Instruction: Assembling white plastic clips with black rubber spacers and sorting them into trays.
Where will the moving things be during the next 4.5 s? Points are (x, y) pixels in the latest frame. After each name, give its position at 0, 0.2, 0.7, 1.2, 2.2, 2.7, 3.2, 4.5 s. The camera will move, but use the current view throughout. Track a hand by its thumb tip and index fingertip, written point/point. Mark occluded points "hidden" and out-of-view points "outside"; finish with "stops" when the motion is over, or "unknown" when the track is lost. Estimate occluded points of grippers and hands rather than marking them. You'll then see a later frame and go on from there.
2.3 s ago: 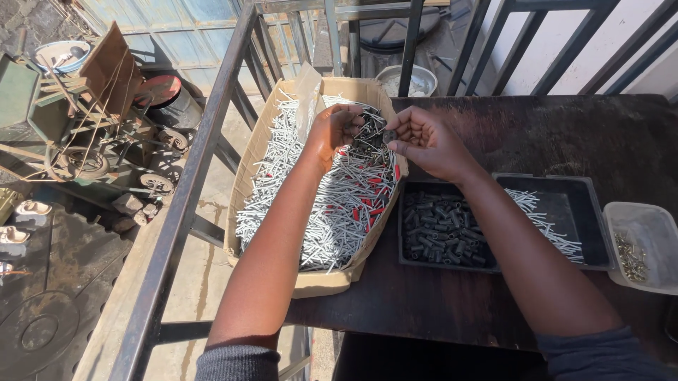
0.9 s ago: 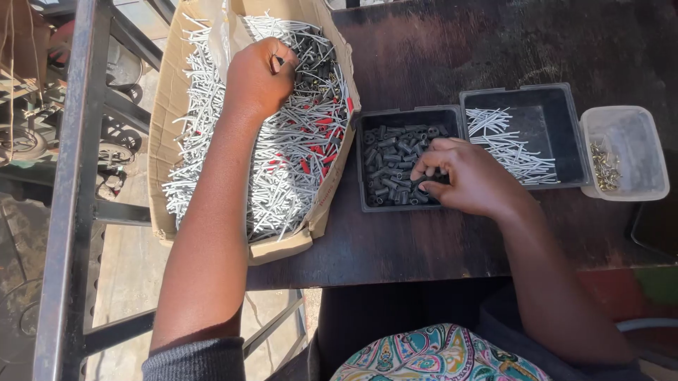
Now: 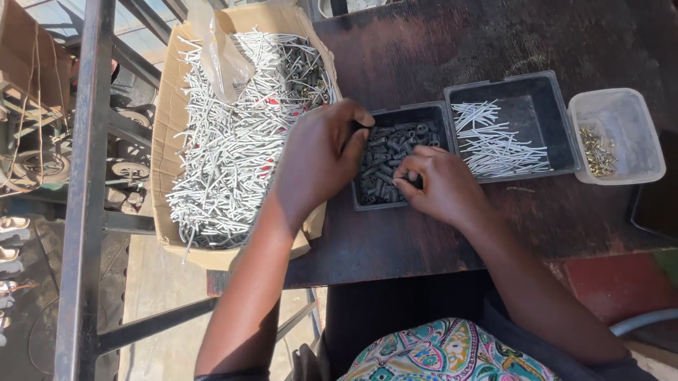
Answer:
black rubber spacer: (411, 180) (414, 179) (416, 175) (405, 166) (410, 169) (412, 169) (401, 166) hidden
small metal insert: hidden hidden hidden (414, 160) (424, 165) (426, 161) (447, 150) hidden
left hand: (363, 135)/(369, 120) (378, 182)/(387, 167) (389, 185)/(377, 178) (402, 174)/(395, 165) (410, 172)/(409, 170) (414, 172)/(413, 167) (405, 174)/(401, 163) (447, 182)/(434, 152)
right hand: (398, 181)/(400, 179) (401, 180)/(401, 177) (407, 179)/(402, 169) (414, 169)/(412, 157) (428, 158)/(420, 165) (429, 159)/(425, 165) (450, 151)/(444, 152) (560, 126)/(556, 132)

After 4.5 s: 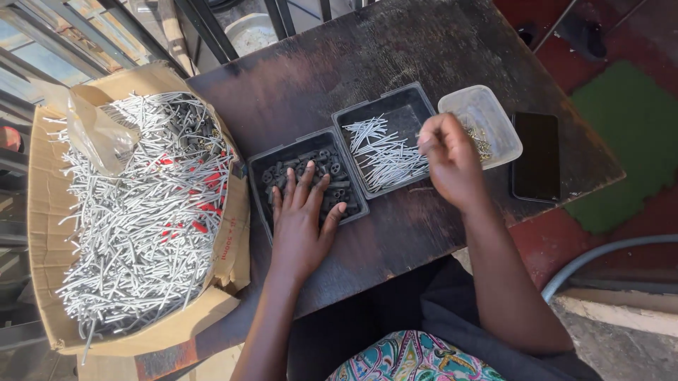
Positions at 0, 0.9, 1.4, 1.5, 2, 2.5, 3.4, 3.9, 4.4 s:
handful of black rubber spacers: hidden hidden hidden hidden hidden hidden (140, 129) (140, 134) (166, 135)
left hand: (345, 204)/(329, 178) (150, 136)/(147, 115) (168, 148)/(172, 150) (167, 148)/(175, 151) (161, 142)/(167, 153) (165, 143)/(173, 146) (141, 143)/(148, 140) (140, 136)/(150, 126) (174, 145)/(171, 131)
right hand: (425, 132)/(423, 139) (417, 142)/(415, 136) (186, 110)/(169, 112) (166, 101)/(160, 107) (198, 125)/(187, 121) (181, 137)/(175, 129) (164, 119)/(171, 120) (190, 119)/(197, 117) (177, 118)/(173, 124)

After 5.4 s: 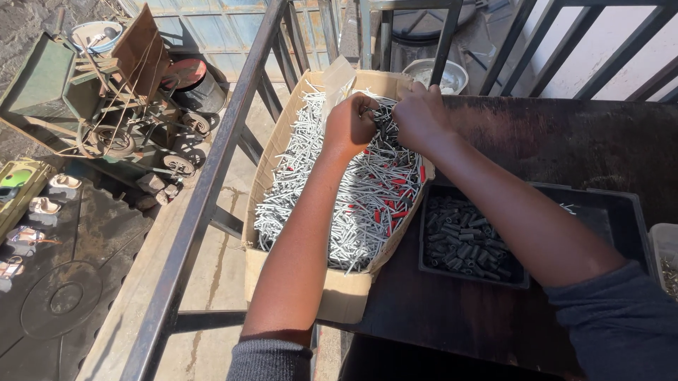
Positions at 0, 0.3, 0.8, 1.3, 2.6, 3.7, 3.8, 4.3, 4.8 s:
handful of black rubber spacers: (366, 113) (369, 117) (374, 124) hidden (370, 124) hidden hidden (362, 114) (381, 137)
left hand: (368, 113)/(376, 107) (365, 109)/(377, 107) (383, 135)/(376, 122) (369, 115)/(374, 124) (374, 135)/(375, 119) (362, 134)/(361, 135) (362, 134)/(360, 136) (360, 99)/(366, 101) (395, 122)/(398, 119)
right hand: (398, 122)/(398, 121) (397, 126)/(399, 127) (390, 122)/(390, 122) (400, 118)/(402, 122) (388, 129)/(390, 129) (398, 137)/(401, 140) (392, 139)/(400, 143) (397, 131)/(400, 131) (407, 119)/(409, 118)

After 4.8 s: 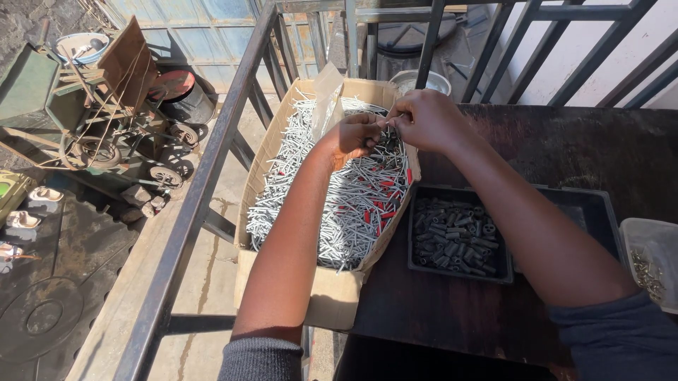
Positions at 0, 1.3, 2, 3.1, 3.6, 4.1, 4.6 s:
handful of black rubber spacers: (369, 141) hidden (354, 125) (351, 121) hidden hidden hidden
thin white plastic clip: hidden hidden hidden hidden hidden (396, 135) (503, 222)
left hand: (382, 126)/(385, 124) (358, 124)/(368, 122) (354, 94)/(366, 111) (354, 103)/(365, 97) (363, 113)/(366, 108) (389, 134)/(387, 142) (433, 156)/(425, 167)
right hand: (393, 123)/(395, 122) (382, 130)/(382, 129) (394, 126)/(396, 124) (392, 127)/(397, 125) (388, 133)/(390, 133) (404, 133)/(406, 133) (523, 234)/(518, 231)

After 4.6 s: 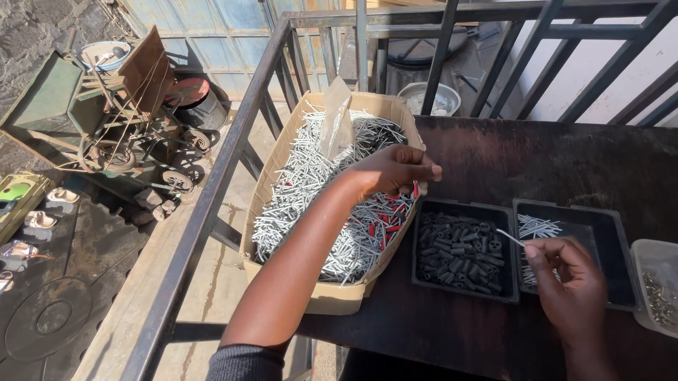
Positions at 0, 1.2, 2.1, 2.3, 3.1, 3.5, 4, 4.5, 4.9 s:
thin white plastic clip: (512, 238) (583, 263) hidden hidden hidden hidden hidden hidden hidden
thin white plastic clip: hidden hidden hidden hidden hidden (433, 150) (523, 239) (516, 274) (530, 284)
left hand: (441, 170)/(433, 180) (428, 157)/(428, 152) (373, 155)/(379, 148) (375, 156)/(379, 148) (392, 160)/(391, 156) (391, 153)/(391, 150) (382, 111)/(393, 120) (389, 152)/(387, 156) (394, 148)/(393, 149)
right hand: (532, 251)/(527, 248) (596, 282)/(591, 275) (392, 142)/(395, 142) (388, 140)/(392, 146) (408, 137)/(412, 135) (445, 151)/(442, 149) (533, 252)/(526, 245) (529, 279)/(520, 270) (541, 289)/(533, 280)

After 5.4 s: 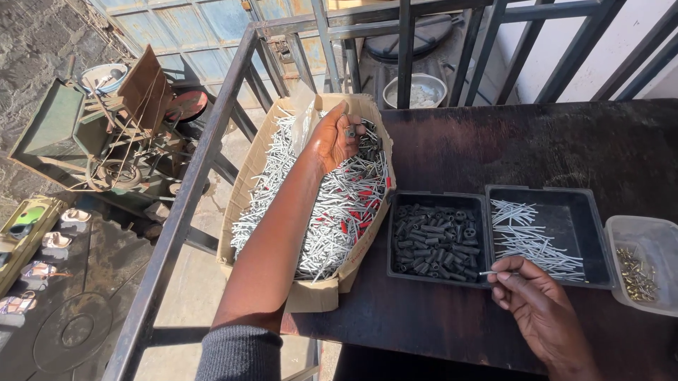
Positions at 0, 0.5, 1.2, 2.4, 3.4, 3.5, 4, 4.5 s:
handful of black rubber spacers: (351, 133) (345, 136) (335, 140) (440, 248) hidden hidden hidden hidden
thin white plastic clip: (492, 273) (499, 278) (487, 273) (560, 272) (544, 263) (547, 264) (552, 260) hidden
left hand: (345, 102)/(360, 121) (377, 142)/(375, 143) (331, 122)/(332, 124) (446, 263)/(449, 241) (453, 228)/(454, 216) (457, 257)/(460, 239) (451, 246)/(459, 230) (352, 154)/(358, 145)
right hand: (503, 277)/(496, 270) (510, 282)/(504, 274) (498, 277)/(491, 270) (579, 267)/(576, 260) (554, 268)/(550, 263) (556, 268)/(551, 263) (554, 263)/(549, 257) (520, 266)/(516, 257)

